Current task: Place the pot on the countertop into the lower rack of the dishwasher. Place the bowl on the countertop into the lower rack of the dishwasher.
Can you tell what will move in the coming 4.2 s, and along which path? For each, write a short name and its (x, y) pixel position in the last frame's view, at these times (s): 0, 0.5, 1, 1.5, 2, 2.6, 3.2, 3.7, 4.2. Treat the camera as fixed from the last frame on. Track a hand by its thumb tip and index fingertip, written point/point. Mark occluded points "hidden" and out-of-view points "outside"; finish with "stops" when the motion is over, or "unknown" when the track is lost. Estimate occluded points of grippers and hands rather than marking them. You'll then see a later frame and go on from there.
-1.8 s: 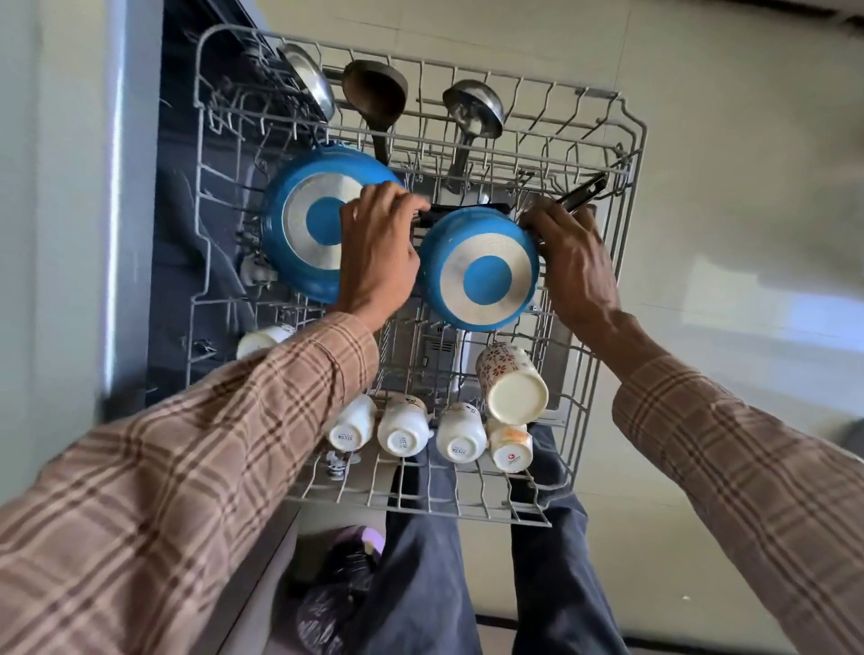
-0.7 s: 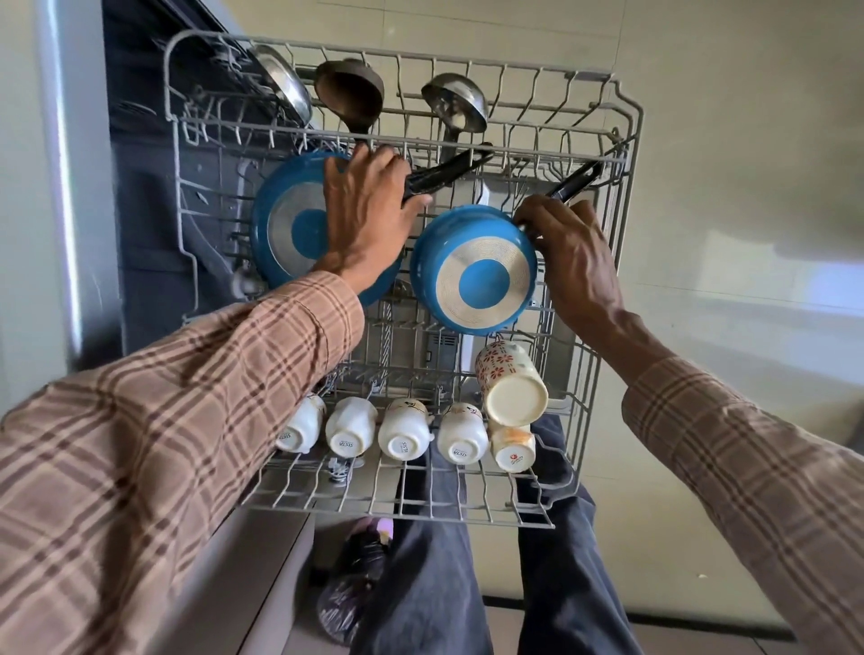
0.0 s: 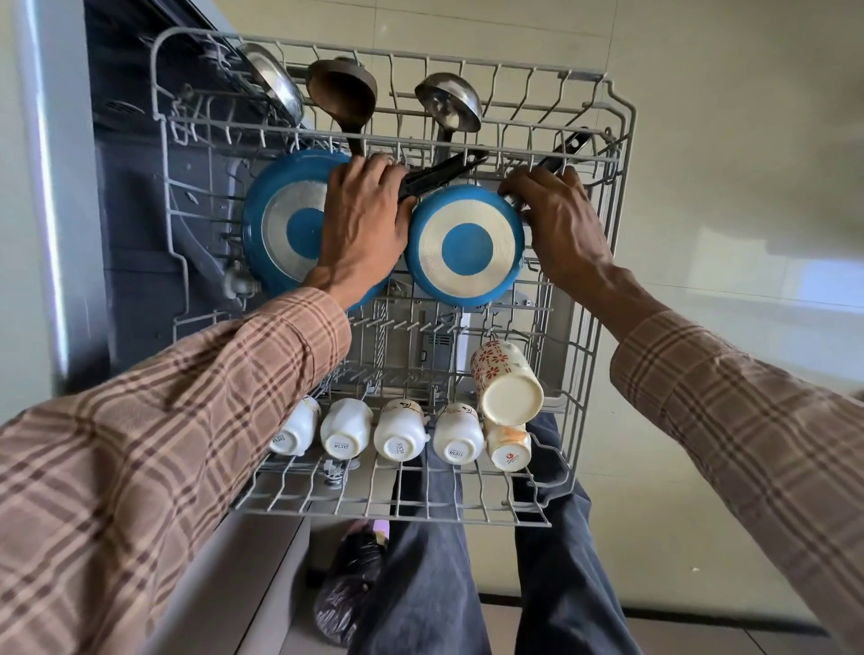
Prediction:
small blue saucepan: (466, 247) (473, 237) (477, 249) (470, 267) stops
left hand: (410, 192)/(397, 167) (436, 217)/(422, 174) (479, 260)/(446, 195) (478, 349)/(439, 274) unknown
right hand: (531, 207)/(509, 192) (535, 208)/(517, 170) (519, 224)/(514, 191) (584, 314)/(573, 288) unknown

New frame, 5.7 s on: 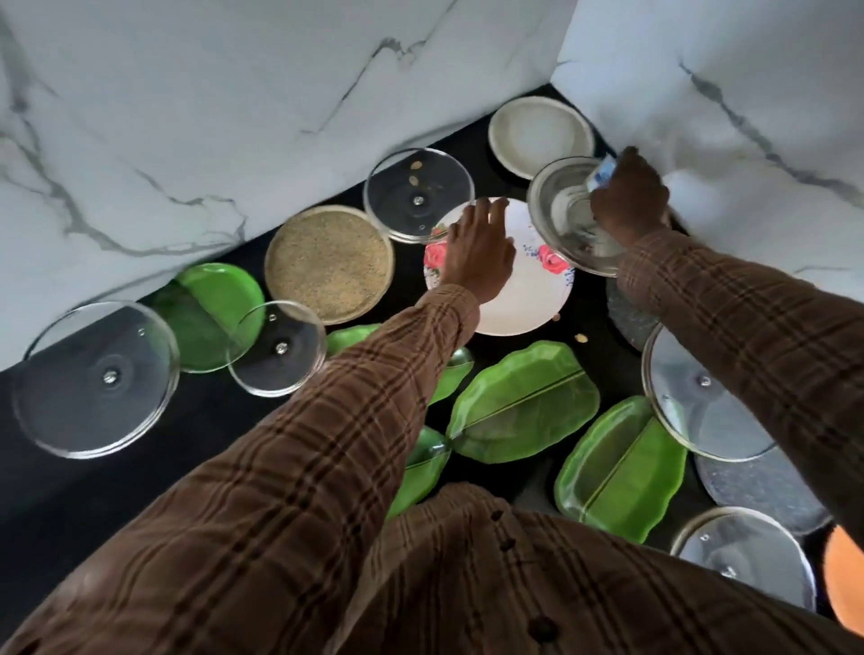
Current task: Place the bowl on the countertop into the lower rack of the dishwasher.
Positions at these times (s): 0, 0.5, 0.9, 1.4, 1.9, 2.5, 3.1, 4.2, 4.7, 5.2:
white and blue cup with green ring: (602, 174) (574, 304) (669, 486) outside outside outside outside outside outside outside
left hand: (506, 243)/(499, 207) (587, 342)/(557, 270) (648, 543)/(662, 453) outside outside outside outside outside outside outside
right hand: (605, 185)/(632, 161) (601, 294)/(595, 297) (708, 498)/(704, 501) outside outside outside outside outside outside outside

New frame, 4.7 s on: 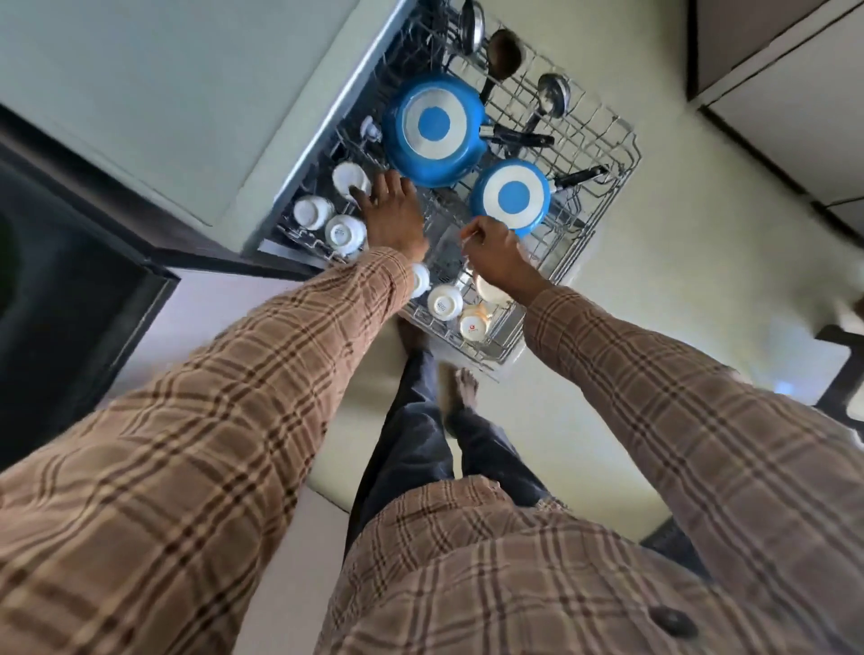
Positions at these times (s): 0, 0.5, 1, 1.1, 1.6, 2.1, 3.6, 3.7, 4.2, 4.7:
shallow steel bowl: outside outside outside outside outside outside (442, 236) (441, 231) (443, 238) (445, 238)
left hand: (414, 238)/(398, 195) (239, 282)/(138, 194) outside outside outside outside (425, 248)/(404, 228) (425, 247)/(408, 231) (424, 264)/(419, 249) (468, 259)/(462, 251)
right hand: (469, 246)/(459, 244) (303, 249)/(217, 133) outside outside outside (13, 302)/outside (424, 258)/(471, 215) (425, 253)/(470, 210) (445, 271)/(459, 224) (494, 244)/(487, 234)

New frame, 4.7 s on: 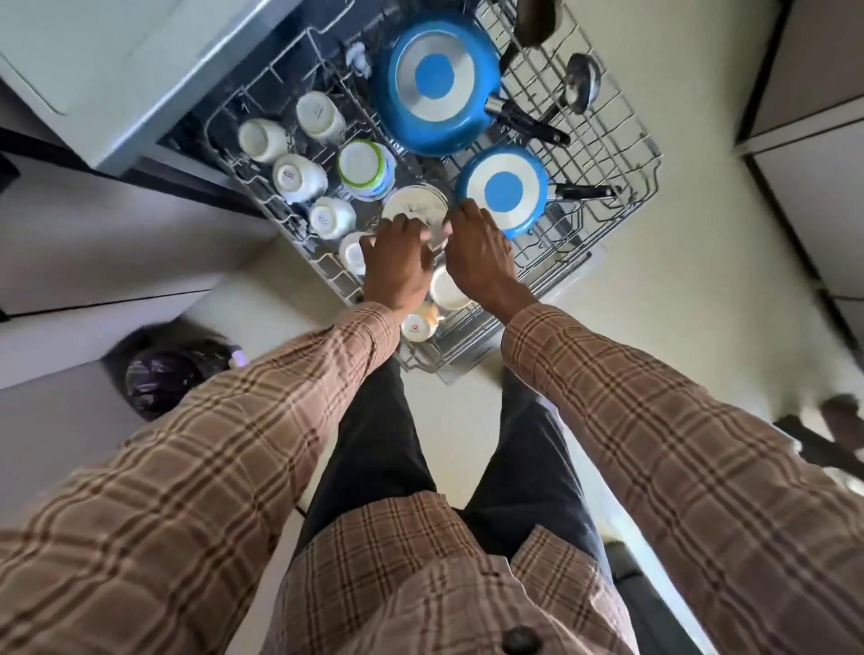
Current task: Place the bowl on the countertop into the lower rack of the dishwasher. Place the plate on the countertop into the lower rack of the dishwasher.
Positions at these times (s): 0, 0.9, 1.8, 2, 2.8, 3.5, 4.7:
upper dishwasher wire rack: (435, 162) (445, 176) (368, 65) (349, 46) (331, 23) (337, 34) (337, 34)
left hand: (424, 251)/(420, 238) (514, 311)/(516, 303) (445, 227)/(449, 207) (425, 204)/(427, 183) (323, 71)/(325, 58) (351, 176)/(306, 126) unknown
right hand: (458, 242)/(454, 227) (551, 293)/(527, 292) (485, 194)/(457, 196) (458, 165)/(438, 171) (366, 27)/(336, 32) (409, 130)/(342, 87) unknown

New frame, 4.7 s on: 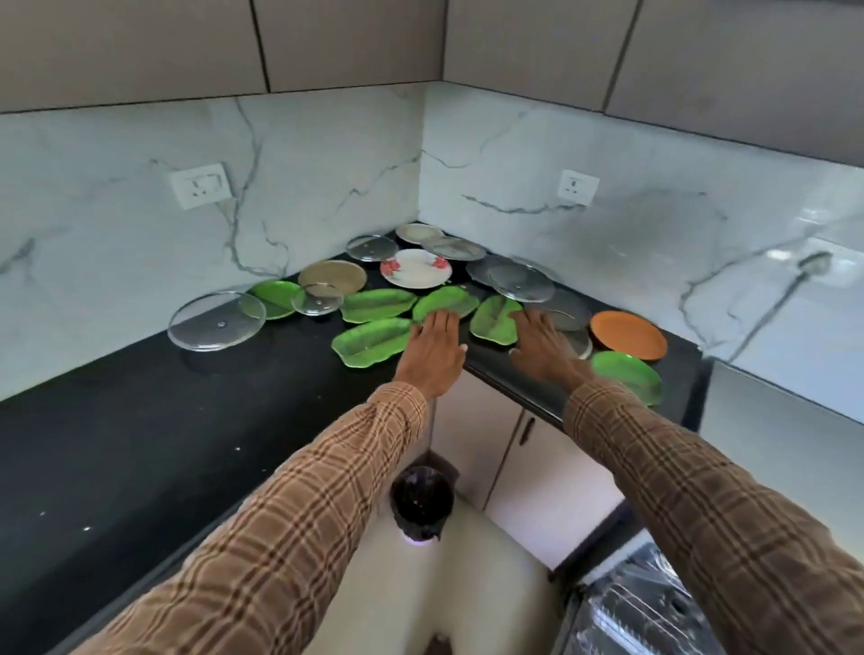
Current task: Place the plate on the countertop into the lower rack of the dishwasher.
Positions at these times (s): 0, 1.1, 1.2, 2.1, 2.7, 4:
white plate with red flowers: (416, 269) (416, 269) (416, 269) (419, 262) (459, 263) (708, 621)
left hand: (462, 345)/(450, 315) (397, 265)/(391, 250) (398, 268)/(392, 255) (400, 276)/(399, 264) (421, 279)/(436, 264) (685, 591)/(695, 592)
right hand: (514, 352)/(514, 317) (427, 275)/(424, 279) (428, 278)/(426, 284) (432, 268)/(428, 274) (479, 269)/(472, 276) outside

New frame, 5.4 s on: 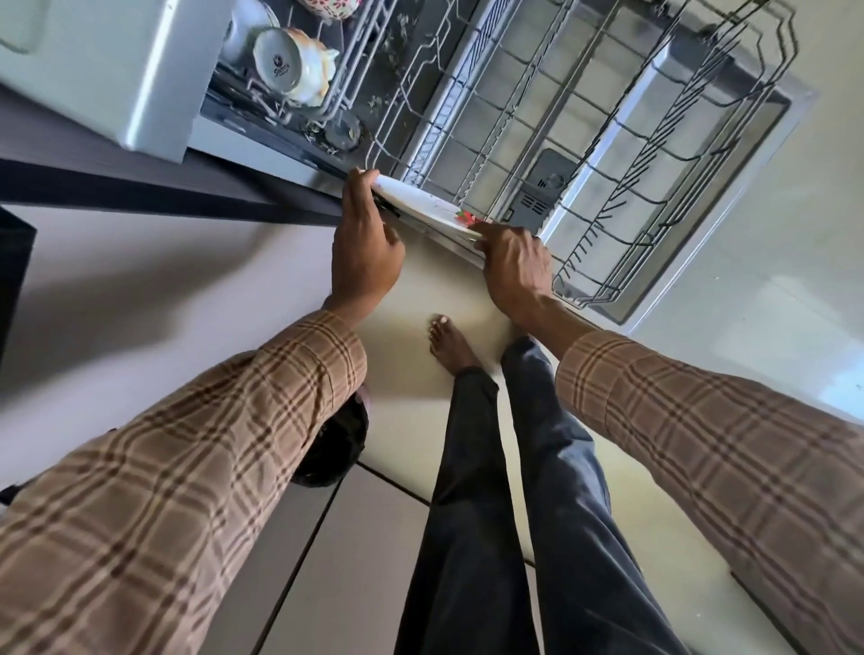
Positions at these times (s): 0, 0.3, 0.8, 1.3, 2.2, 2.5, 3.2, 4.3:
white plate with red flowers: (425, 211) (416, 213) (422, 213) (423, 197) (435, 195) stops
left hand: (378, 234)/(375, 178) (371, 234)/(358, 182) (378, 229)/(376, 174) (382, 220)/(372, 155) unknown
right hand: (491, 242)/(476, 222) (484, 247)/(468, 233) (479, 233)/(469, 225) (469, 225)/(461, 209) (62, 162)/outside unknown

